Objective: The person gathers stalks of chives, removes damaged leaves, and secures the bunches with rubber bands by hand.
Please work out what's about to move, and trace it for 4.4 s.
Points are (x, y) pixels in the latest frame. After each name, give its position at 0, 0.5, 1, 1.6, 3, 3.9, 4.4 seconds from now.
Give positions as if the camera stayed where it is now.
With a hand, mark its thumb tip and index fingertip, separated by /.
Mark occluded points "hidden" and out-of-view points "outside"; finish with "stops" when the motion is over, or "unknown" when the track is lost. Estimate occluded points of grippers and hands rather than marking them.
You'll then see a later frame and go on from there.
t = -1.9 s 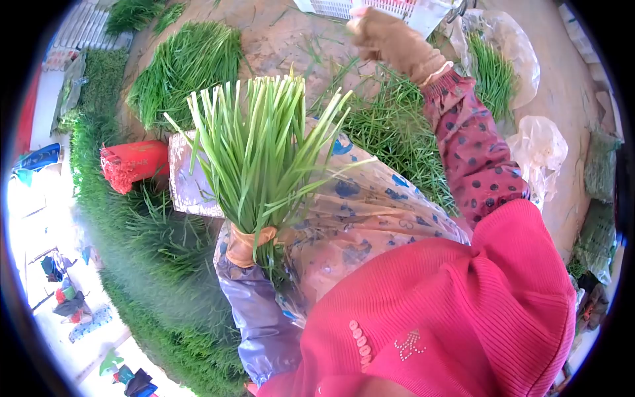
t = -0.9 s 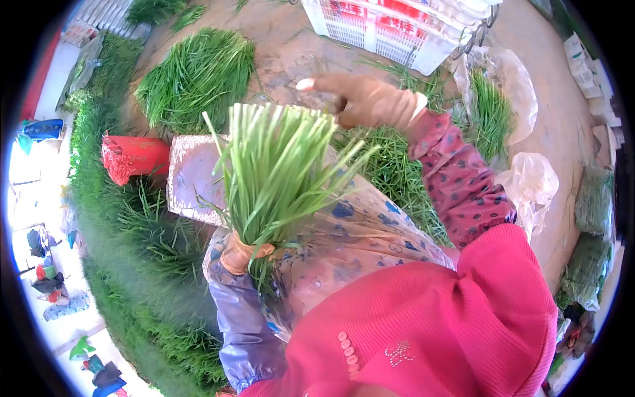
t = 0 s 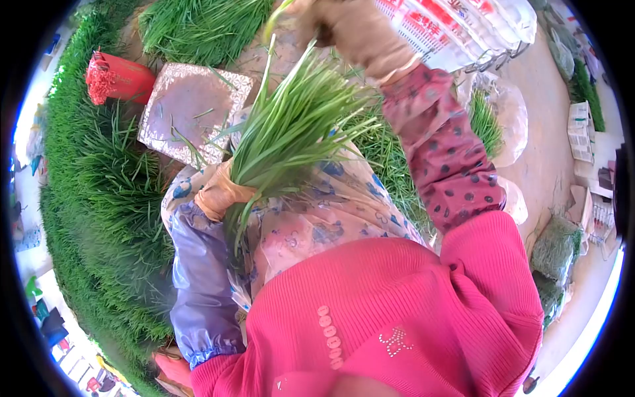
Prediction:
bunch of green chives: (284, 139) (246, 120) (270, 132) (282, 165) (307, 165) (300, 166) (297, 154)
yellowed chive leaf: (277, 17) (384, 115) hidden hidden hidden hidden hidden
left hand: (261, 194)/(266, 160) (239, 184)/(242, 160) (261, 194)/(249, 153) (192, 269)/(176, 189) (311, 195)/(310, 163) (296, 204)/(297, 166) (321, 204)/(309, 167)
right hand: (299, 10)/(293, 17) (393, 117)/(386, 105) (296, 74)/(273, 73) (292, 67)/(251, 83) (379, 73)/(380, 52) (343, 189)/(330, 106) (274, 182)/(265, 103)

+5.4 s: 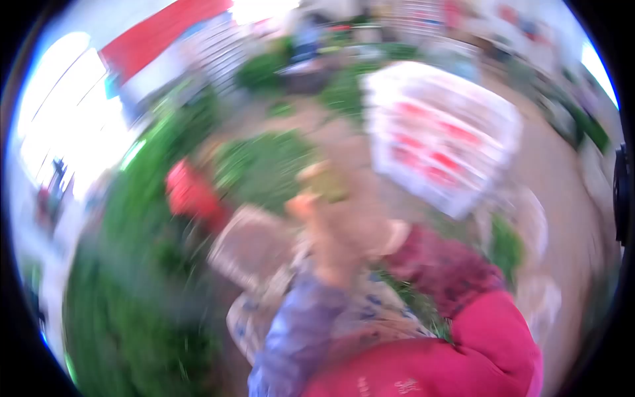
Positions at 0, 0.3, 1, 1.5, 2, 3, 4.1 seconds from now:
bunch of green chives: (326, 189) (274, 228) (266, 264) (241, 285) (263, 290) (264, 280) (396, 225)
left hand: (319, 209)/(348, 197) (301, 227)/(254, 206) (275, 272)/(258, 253) (243, 283)/(233, 263) (264, 301)/(272, 265) (278, 290)/(273, 270) (201, 271)/(198, 265)
right hand: (317, 197)/(317, 177) (261, 245)/(245, 197) (297, 289)/(274, 250) (295, 309)/(264, 273) (224, 262)/(208, 231) (273, 295)/(258, 273) (405, 221)/(395, 209)

